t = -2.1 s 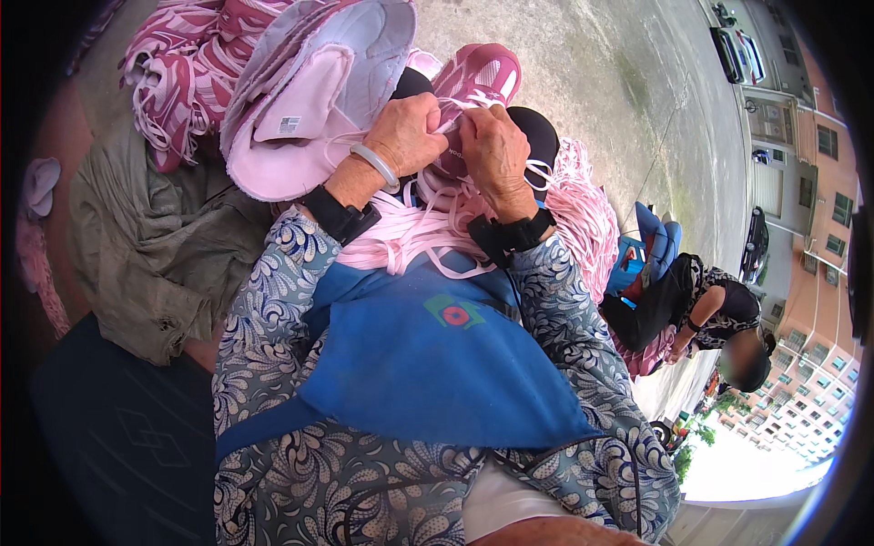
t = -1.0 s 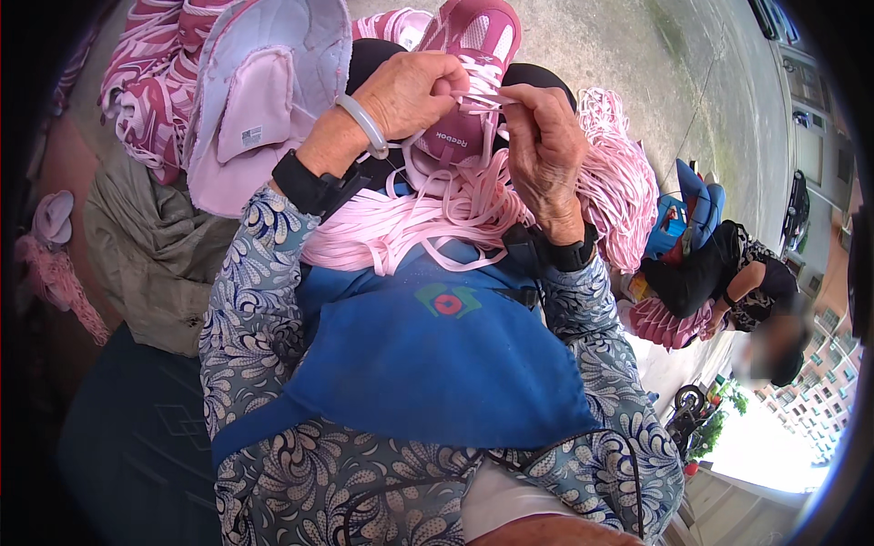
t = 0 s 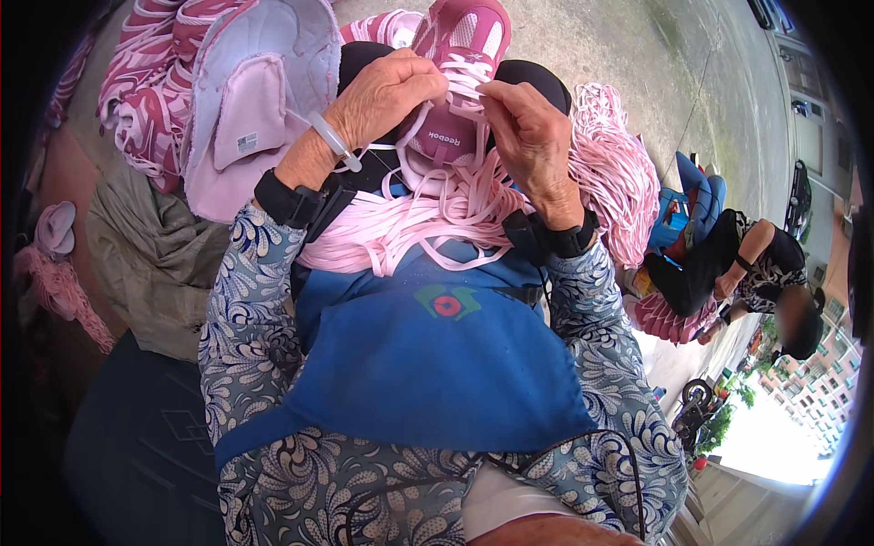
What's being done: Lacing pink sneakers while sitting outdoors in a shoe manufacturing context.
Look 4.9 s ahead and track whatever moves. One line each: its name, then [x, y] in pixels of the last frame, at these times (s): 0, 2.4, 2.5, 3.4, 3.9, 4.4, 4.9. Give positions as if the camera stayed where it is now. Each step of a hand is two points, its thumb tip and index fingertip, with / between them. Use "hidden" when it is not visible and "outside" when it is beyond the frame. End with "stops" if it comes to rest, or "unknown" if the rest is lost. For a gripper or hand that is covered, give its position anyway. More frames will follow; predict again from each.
pink Reebok sneaker upper: [455, 85] [445, 93] [440, 90] [451, 105] [442, 99] [451, 116] [454, 113]
light pink shoelace: [463, 79] [443, 82] [437, 81] [455, 92] [437, 91] [463, 106] [459, 105]
left hand: [446, 85]/[440, 90] [353, 97]/[358, 70] [384, 93]/[389, 68] [415, 79]/[408, 75] [401, 82]/[390, 60] [467, 98]/[475, 81] [427, 138]/[421, 136]
right hand: [487, 104]/[485, 91] [472, 102]/[479, 92] [471, 101]/[479, 91] [494, 106]/[499, 96] [475, 107]/[483, 105] [490, 114]/[497, 127] [506, 102]/[499, 107]

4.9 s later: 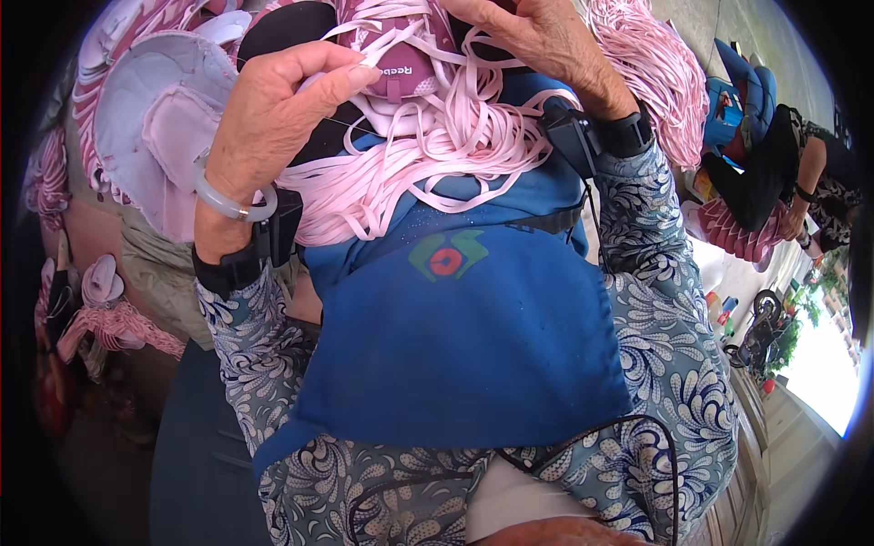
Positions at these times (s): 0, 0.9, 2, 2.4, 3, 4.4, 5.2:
light pink shoelace: [400, 27] [387, 35] [251, 107] [245, 108] [383, 20] [410, 15] [408, 17]
left hand: [371, 80]/[371, 78] [374, 60]/[366, 67] [62, 296]/[56, 282] [65, 373]/[48, 372] [324, 39]/[323, 24] [334, 35]/[329, 29] [341, 17]/[342, 15]
right hand: [458, 2]/[458, 12] [423, 30]/[430, 16] [432, 11]/[454, 22] [405, 23]/[408, 11] [457, 46]/[453, 28] [511, 55]/[516, 43] [535, 82]/[547, 79]

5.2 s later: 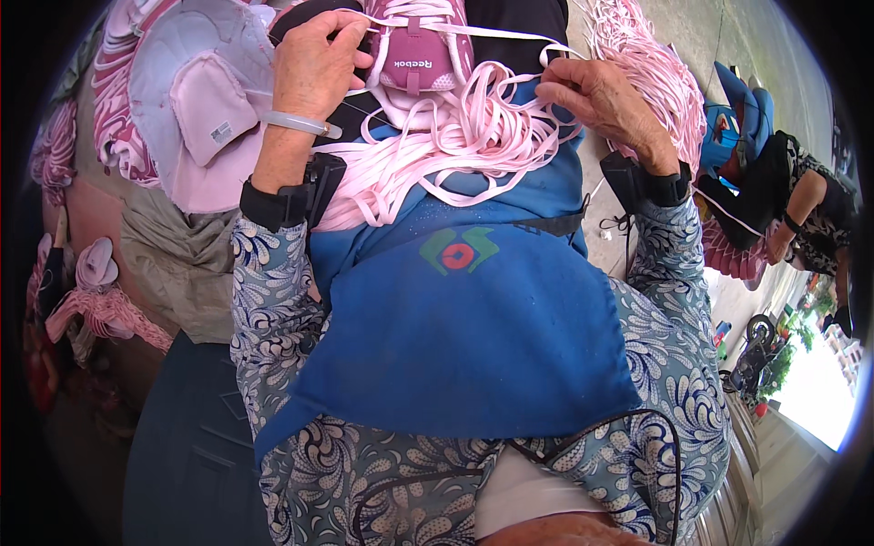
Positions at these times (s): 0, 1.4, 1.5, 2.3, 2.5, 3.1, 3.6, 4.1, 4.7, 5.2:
light pink shoelace: [426, 25] [428, 22] [430, 22] [425, 25] [427, 19] [414, 20] [420, 17] [421, 10] [419, 7] [450, 111]
left hand: [364, 20]/[364, 18] [369, 23]/[372, 15] [372, 21]/[374, 11] [386, 32]/[374, 22] [390, 45]/[371, 24] [364, 43]/[380, 22] [431, 62]/[429, 54] [435, 42]/[433, 36] [444, 31]/[438, 18] [448, 232]/[453, 236]
right hand: [540, 92]/[551, 91] [542, 39]/[534, 34] [522, 46]/[518, 40] [492, 47]/[490, 32] [483, 19]/[483, 17] [462, 27]/[474, 26] [463, 30]/[476, 33] [465, 32]/[476, 35] [464, 45]/[464, 35] [420, 103]/[395, 74]

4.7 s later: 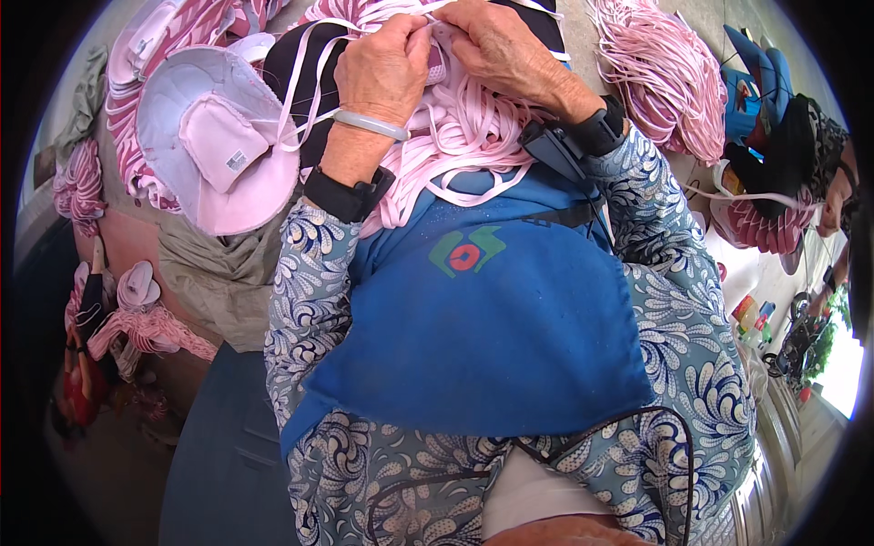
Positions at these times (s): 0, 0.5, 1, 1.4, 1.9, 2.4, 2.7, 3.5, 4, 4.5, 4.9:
pink Reebok sneaker upper: [407, 30] [393, 30] [389, 33] [383, 29] [399, 19] [393, 26] [400, 19] [404, 23] stops
light pink shoelace: [396, 12] [415, 116] [350, 151] [338, 116] [363, 79] [427, 75] [373, 53] [400, 5] [405, 13] stops
left hand: [427, 31]/[419, 19] [428, 236]/[437, 239] [342, 65]/[423, 74] [346, 117]/[378, 117] [376, 151]/[365, 109] [466, 168]/[479, 191] [243, 221]/[267, 216] [252, 109]/[268, 83] [327, 24]/[331, 4] [337, 69]/[336, 70] [345, 48]/[341, 48]
right hand: [448, 42]/[446, 31] [407, 108]/[374, 85] [292, 404]/[300, 372] [365, 269]/[344, 274] [453, 57]/[439, 20] [406, 64]/[388, 87] [480, 13]/[479, 37] outside [480, 60]/[474, 42] [479, 67]/[475, 56] [456, 40]/[451, 29]

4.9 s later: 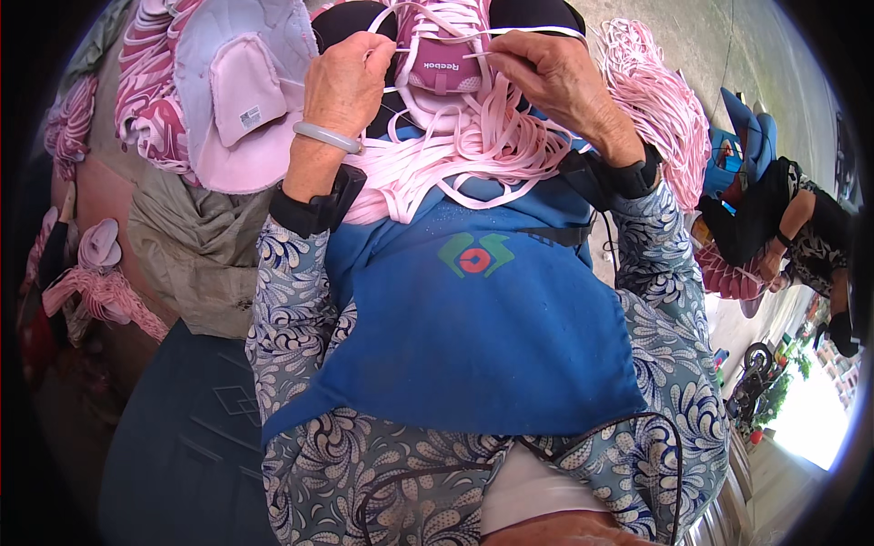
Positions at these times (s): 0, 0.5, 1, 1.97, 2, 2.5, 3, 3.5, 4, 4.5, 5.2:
pink Reebok sneaker upper: [445, 37] [441, 39] [446, 40] [443, 39] [443, 38] [441, 37] [442, 24] [439, 36] [458, 27] [448, 26] [424, 36]
light pink shoelace: [449, 26] [445, 28] [449, 25] [448, 26] [448, 25] [442, 21] [437, 12] [447, 122] [438, 125] [421, 137] [459, 135]
left hand: [387, 41]/[381, 40] [398, 38]/[391, 42] [393, 40]/[388, 38] [403, 51]/[409, 39] [406, 49]/[410, 37] [466, 68]/[458, 62] [470, 52]/[463, 45] [417, 233]/[410, 242] [432, 318]/[421, 322] [427, 341]/[416, 341] [491, 337]/[469, 335]
right hand: [495, 60]/[491, 49] [495, 47]/[495, 37] [504, 51]/[505, 44] [489, 58]/[500, 45] [488, 63]/[500, 47] [481, 55]/[484, 36] [488, 59]/[486, 44] [488, 21]/[471, 3] [456, 13]/[449, 6] outside outside

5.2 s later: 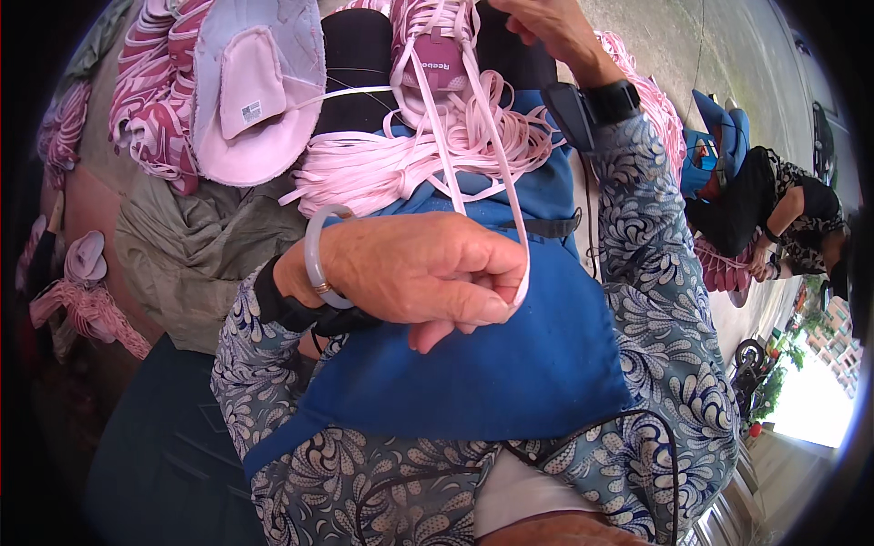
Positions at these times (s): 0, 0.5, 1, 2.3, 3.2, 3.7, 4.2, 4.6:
pink Reebok sneaker upper: [434, 37] [461, 37] [449, 39] [434, 51] [431, 52] [447, 55] [477, 49] [469, 42]
light pink shoelace: [464, 130] [493, 114] [456, 27] [429, 36] [430, 43] [451, 48] [481, 49] [476, 38]
left hand: [506, 317]/[483, 319] [469, 284]/[457, 290] outside [368, 54]/[366, 49] [372, 59]/[367, 64] [392, 56]/[387, 60] [436, 54]/[429, 51] [435, 48]/[427, 47]
right hand: outside/[504, 1] [468, 88]/[440, 112] [553, 17]/[543, 26] unknown

